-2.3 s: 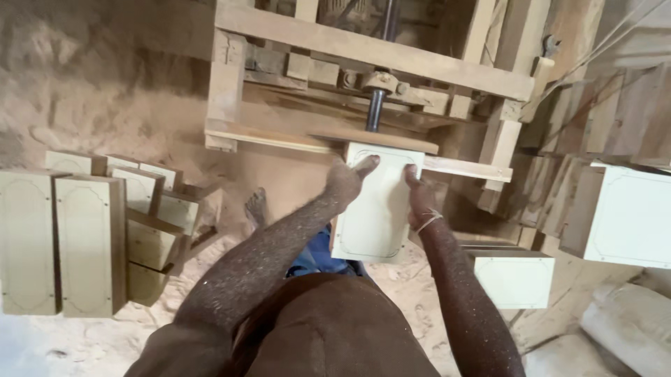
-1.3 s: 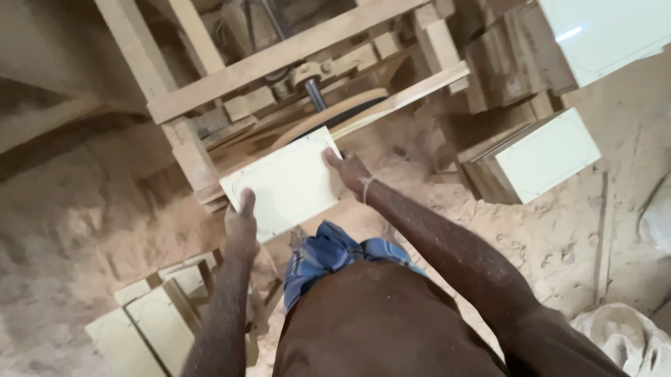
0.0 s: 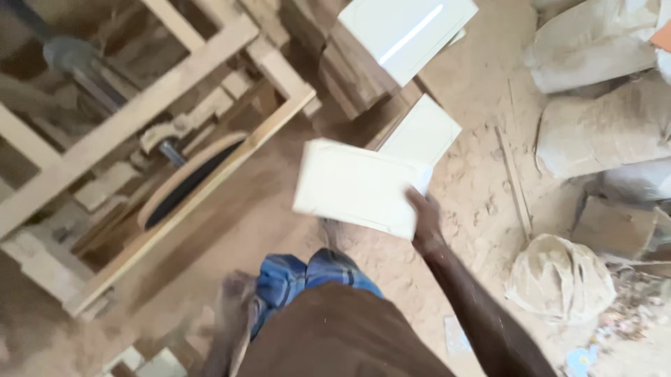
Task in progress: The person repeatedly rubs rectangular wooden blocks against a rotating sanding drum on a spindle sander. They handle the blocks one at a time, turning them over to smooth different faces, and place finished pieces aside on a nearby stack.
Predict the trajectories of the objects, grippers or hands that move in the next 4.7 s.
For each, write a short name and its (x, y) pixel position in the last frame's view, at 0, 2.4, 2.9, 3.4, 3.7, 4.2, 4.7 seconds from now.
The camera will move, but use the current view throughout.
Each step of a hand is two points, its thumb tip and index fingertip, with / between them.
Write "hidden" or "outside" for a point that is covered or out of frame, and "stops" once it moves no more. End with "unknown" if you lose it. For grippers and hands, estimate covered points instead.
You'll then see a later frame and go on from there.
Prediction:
wide white-faced wooden block: (360, 188) (390, 40) stops
long white-faced wooden block: outside outside (229, 277) (222, 264) (215, 268) (245, 238) (227, 248)
left hand: (252, 278)/(247, 271) (203, 335)/(152, 368) (265, 275)/(209, 278) (197, 222)/(200, 223) (201, 218)/(202, 219) (237, 182)/(234, 195) (257, 231)/(232, 209)
right hand: (402, 187)/(394, 182) (335, 245)/(341, 236) (266, 248)/(254, 232) (221, 201)/(236, 204) (221, 199)/(238, 199) (262, 163)/(275, 168) (282, 220)/(269, 176)

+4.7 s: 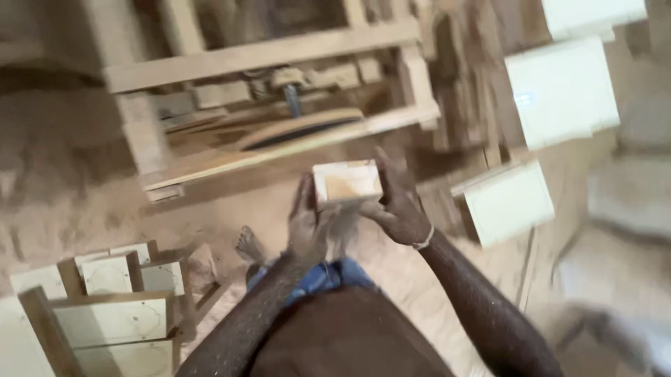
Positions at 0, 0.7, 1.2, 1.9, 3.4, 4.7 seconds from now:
long white-faced wooden block: (346, 199) (217, 181) (277, 171) (381, 136) (293, 216) (329, 201)
left hand: (333, 200)/(318, 169) (148, 189)/(154, 193) (218, 176)/(212, 177) (334, 157)/(307, 147) (272, 160)/(275, 172) (318, 152)/(314, 155)
right hand: (357, 201)/(364, 158) (285, 164)/(267, 165) (340, 153)/(324, 151) (442, 129)/(419, 125) (289, 159)/(289, 162) (332, 155)/(333, 159)

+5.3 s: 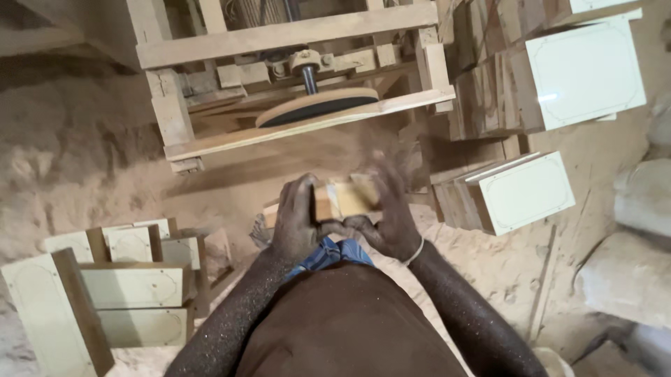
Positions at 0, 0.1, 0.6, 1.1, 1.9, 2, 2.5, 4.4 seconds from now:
long white-faced wooden block: (327, 201) (314, 194) (244, 144) (285, 129) (378, 121) (396, 143) (385, 185) hidden
long white-faced wooden block: (50, 317) (50, 317) (50, 317) (50, 317) (50, 317) (50, 317) (50, 317) outside
left hand: (350, 229)/(315, 176) (332, 226)/(297, 176) (186, 176)/(195, 182) (239, 173)/(231, 177) (322, 154)/(316, 147) (323, 186)/(306, 157) (311, 223)/(292, 185) (139, 294)/(81, 330)
right hand: (346, 220)/(364, 175) (346, 210)/(358, 171) (309, 136)/(299, 142) (350, 130)/(338, 138) (438, 117)/(423, 115) (455, 146)/(438, 127) (434, 185)/(424, 177) unknown

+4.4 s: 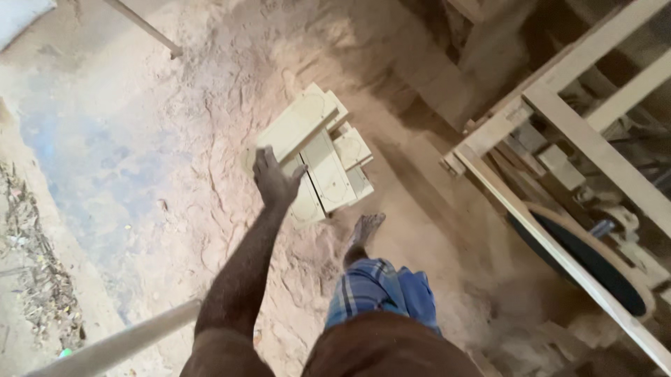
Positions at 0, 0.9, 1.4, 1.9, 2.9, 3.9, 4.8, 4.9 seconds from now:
long white-faced wooden block: (290, 129) (511, 288) (492, 271) (519, 311) (521, 208) (615, 319) (500, 272) (500, 273)
left hand: (307, 167)/(269, 144) (480, 266)/(481, 239) (501, 225)/(485, 229) (537, 270)/(508, 262) (419, 154)/(417, 158) (519, 252)/(511, 247) (496, 224)/(491, 227) (495, 227)/(491, 229)

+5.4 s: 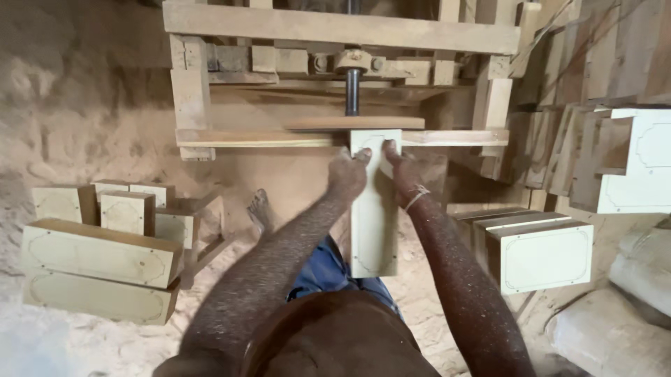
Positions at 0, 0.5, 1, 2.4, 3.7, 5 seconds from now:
long white-faced wooden block: (375, 203) (391, 232) (269, 156) (472, 256) hidden (658, 191)
long white-faced wooden block: (97, 297) (97, 297) (97, 297) hidden (72, 308) (319, 214)
left hand: (366, 149)/(350, 154) (336, 220)/(323, 182) (188, 148)/(196, 146) (358, 256)/(366, 228) (156, 252)/(127, 282) (314, 160)/(305, 146)
right hand: (390, 142)/(392, 156) (371, 232)/(403, 185) (338, 144)/(320, 137) (465, 219)/(451, 202) (455, 180)/(469, 164) (331, 154)/(335, 145)

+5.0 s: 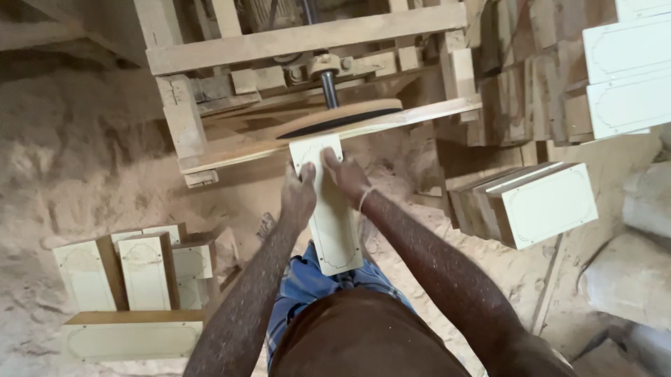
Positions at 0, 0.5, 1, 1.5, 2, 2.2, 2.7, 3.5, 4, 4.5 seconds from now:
long white-faced wooden block: (326, 205) (344, 201) (394, 184) (304, 186) (272, 166) (292, 164) (375, 140) (399, 195) (323, 205) (359, 197)
left hand: (310, 164)/(300, 156) (326, 151)/(314, 157) (382, 135)/(363, 140) (242, 211)/(227, 202) (210, 176)/(213, 177) (231, 172)/(235, 172) (318, 149)/(320, 150) (360, 249)/(334, 204) (306, 163)/(307, 156) (339, 147)/(326, 155)
right hand: (324, 157)/(326, 149) (343, 137)/(345, 153) (395, 126)/(397, 137) (357, 161)/(350, 156) (337, 147)/(322, 145) (354, 145)/(340, 143) (434, 120)/(419, 118) (466, 180)/(460, 159) (323, 161)/(328, 157) (358, 143)/(366, 153)

